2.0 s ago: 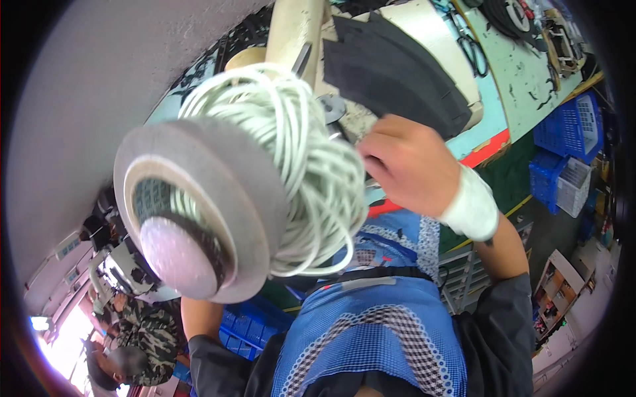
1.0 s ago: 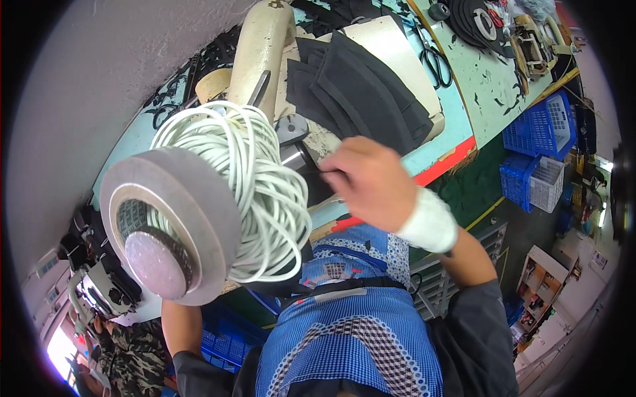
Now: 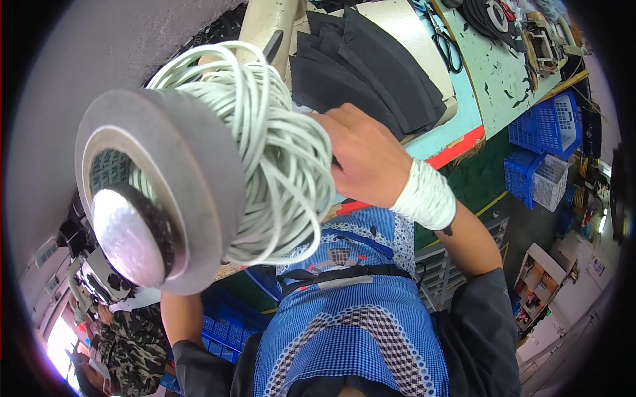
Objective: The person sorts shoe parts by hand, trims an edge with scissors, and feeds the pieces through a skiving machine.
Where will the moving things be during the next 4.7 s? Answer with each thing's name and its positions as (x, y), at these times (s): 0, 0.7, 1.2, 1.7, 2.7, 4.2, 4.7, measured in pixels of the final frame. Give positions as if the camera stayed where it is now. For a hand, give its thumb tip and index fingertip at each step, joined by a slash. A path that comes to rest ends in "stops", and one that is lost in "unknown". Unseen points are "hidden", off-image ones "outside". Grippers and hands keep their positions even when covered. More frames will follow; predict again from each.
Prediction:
stack of black leather shoe parts: (368, 71) (368, 71) (368, 71) (368, 71) (360, 128) (486, 189) (472, 150)
left hand: (225, 194)/(225, 191) (232, 198)/(235, 188) (214, 204)/(220, 195) (233, 203)/(228, 220) (257, 259)/(255, 253) (505, 180)/(489, 131) (479, 169)/(465, 135)
right hand: (326, 159)/(322, 138) (332, 165)/(322, 130) (353, 169)/(349, 161) (429, 107)/(427, 102) (336, 109)/(340, 70) (502, 172)/(452, 175) (484, 136)/(460, 132)

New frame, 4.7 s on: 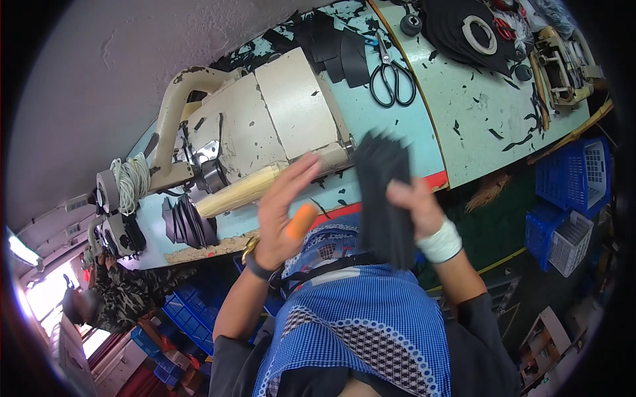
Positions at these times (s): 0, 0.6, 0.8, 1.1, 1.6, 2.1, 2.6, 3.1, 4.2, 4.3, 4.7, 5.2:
stack of black leather shoe parts: (384, 198) (388, 168) stops
stack of black leather shoe parts: (189, 222) (189, 222) (189, 222) (189, 222) (189, 222) (191, 221) (175, 229) (140, 259) (194, 237) (193, 235) (192, 232) (189, 244)
left hand: (326, 217)/(325, 182) (291, 231)/(300, 221) (262, 253)/(267, 242) (200, 243)/(204, 238) (182, 219)/(166, 210) (210, 232)/(210, 222) (190, 230)/(198, 222) (143, 252)/(144, 212) (206, 214)/(209, 204) (207, 208)/(210, 203) (201, 191)/(207, 184) (198, 218)/(202, 212)
right hand: (388, 185)/(373, 178) (262, 126)/(259, 115) (224, 135)/(218, 131) (246, 164)/(254, 164) (319, 226)/(330, 221) (197, 223)/(211, 218) (182, 223)/(199, 219) (162, 248)/(170, 244) (219, 261)/(222, 245) (216, 260)/(218, 249) (205, 239)/(206, 247) (258, 216)/(259, 183)

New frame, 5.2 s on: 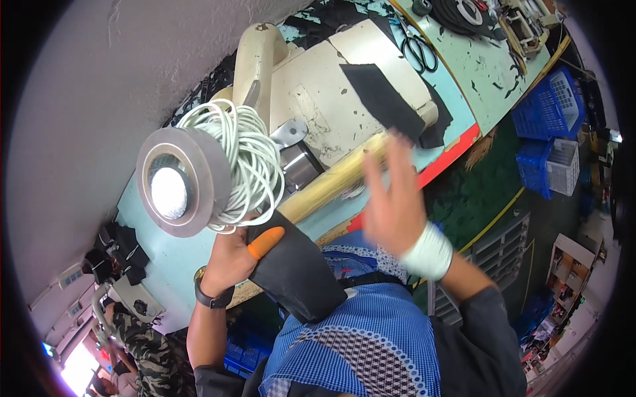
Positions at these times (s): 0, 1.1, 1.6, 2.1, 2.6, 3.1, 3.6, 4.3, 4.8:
stack of black leather shoe parts: (296, 268) (292, 249) (279, 268) (284, 266) (296, 256) (297, 250) (311, 250) (301, 248) (313, 248)
left hand: (279, 234)/(275, 227) (249, 207)/(251, 189) (245, 209)/(248, 192) (249, 211)/(249, 195) (243, 213)/(245, 189) (240, 205)/(245, 182) (231, 209)/(245, 188) (245, 207)/(252, 183) (232, 207)/(244, 190)
right hand: (368, 199)/(370, 155) (303, 266)/(291, 264) (292, 277)/(281, 275) (294, 273)/(280, 265) (301, 265)/(287, 256) (307, 254)/(295, 245) (310, 255)/(299, 245) stops

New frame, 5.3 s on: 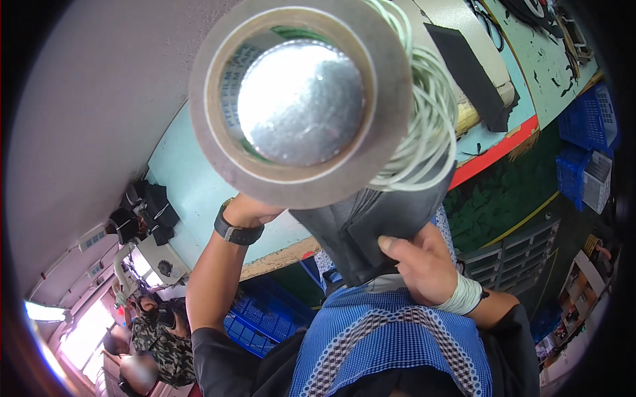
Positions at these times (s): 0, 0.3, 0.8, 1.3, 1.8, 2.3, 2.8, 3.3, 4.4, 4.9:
stack of black leather shoe parts: (370, 226) (355, 233) (412, 254) (404, 261) (366, 235) (357, 234) (356, 236) (372, 217) (375, 220) (382, 223)
small bunch of black leather pieces: hidden hidden (461, 125) (475, 63) stops
left hand: (303, 165)/(314, 151) (312, 162)/(322, 156) (387, 198)/(381, 197) (357, 213)/(357, 198) (348, 188)/(332, 194) (294, 178)/(304, 153) (303, 174)/(309, 155) (315, 166)/(319, 148) (311, 167)/(312, 168) (314, 181)/(317, 177)
right hand: (381, 242)/(372, 220) (370, 254)/(363, 223) (458, 184)/(462, 118) (384, 260)/(374, 222) (378, 253)/(363, 243) (365, 238)/(353, 233) (365, 242)/(356, 236) (383, 227)/(378, 211) (383, 229)/(377, 216) (376, 242)/(370, 233)

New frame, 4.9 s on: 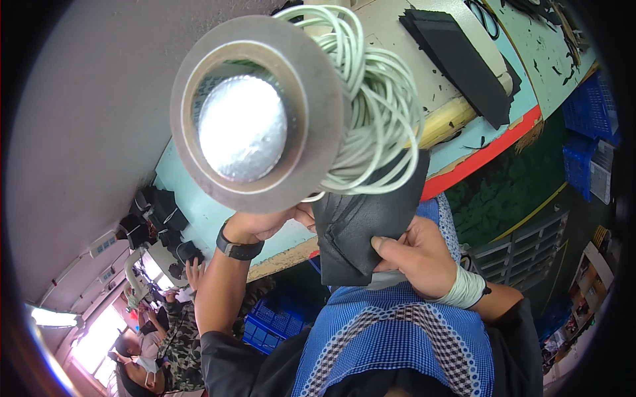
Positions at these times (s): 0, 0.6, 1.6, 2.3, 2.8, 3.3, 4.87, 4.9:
stack of black leather shoe parts: (366, 223) (350, 232) (378, 251) (443, 73) (443, 73) (457, 37) (412, 272) (411, 272)
left hand: (311, 183)/(315, 179) (319, 185)/(326, 180) (345, 201)/(348, 203) (323, 152)/(334, 161) (346, 213)/(348, 223) (345, 226)/(349, 230) (386, 272)/(390, 248) (385, 269)/(390, 249)
right hand: (373, 241)/(367, 232) (491, 107)/(489, 70) (484, 74)/(477, 79) (360, 212)/(351, 224) (412, 117)/(453, 56) (444, 77)/(477, 50) (411, 229)/(399, 231) (412, 226)/(399, 230)

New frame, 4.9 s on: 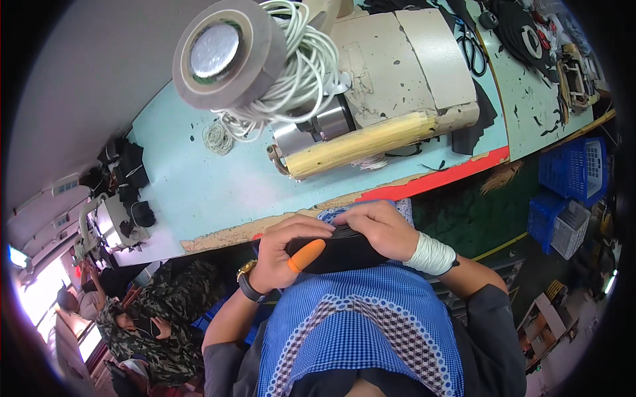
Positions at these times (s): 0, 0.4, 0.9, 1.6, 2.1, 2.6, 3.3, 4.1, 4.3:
stack of black leather shoe parts: (338, 250) (349, 233) (293, 210) (272, 194) (321, 192) (333, 234) (310, 241) (282, 244) (282, 272)
left hand: (318, 253)/(325, 234) (323, 246)/(326, 229) (253, 191)/(260, 194) (261, 159)/(267, 138) (283, 185)/(286, 185) (248, 129)/(241, 123) (270, 109)/(255, 111) (266, 115)/(253, 110) (282, 265)/(295, 245)
right hand: (351, 219)/(339, 222) (406, 167)/(410, 159) (426, 177)/(431, 160) (361, 126)/(356, 101) (350, 188)/(349, 162) (354, 265)/(360, 233) (330, 272)/(351, 246) (314, 269)/(326, 237) (310, 282)/(319, 254)

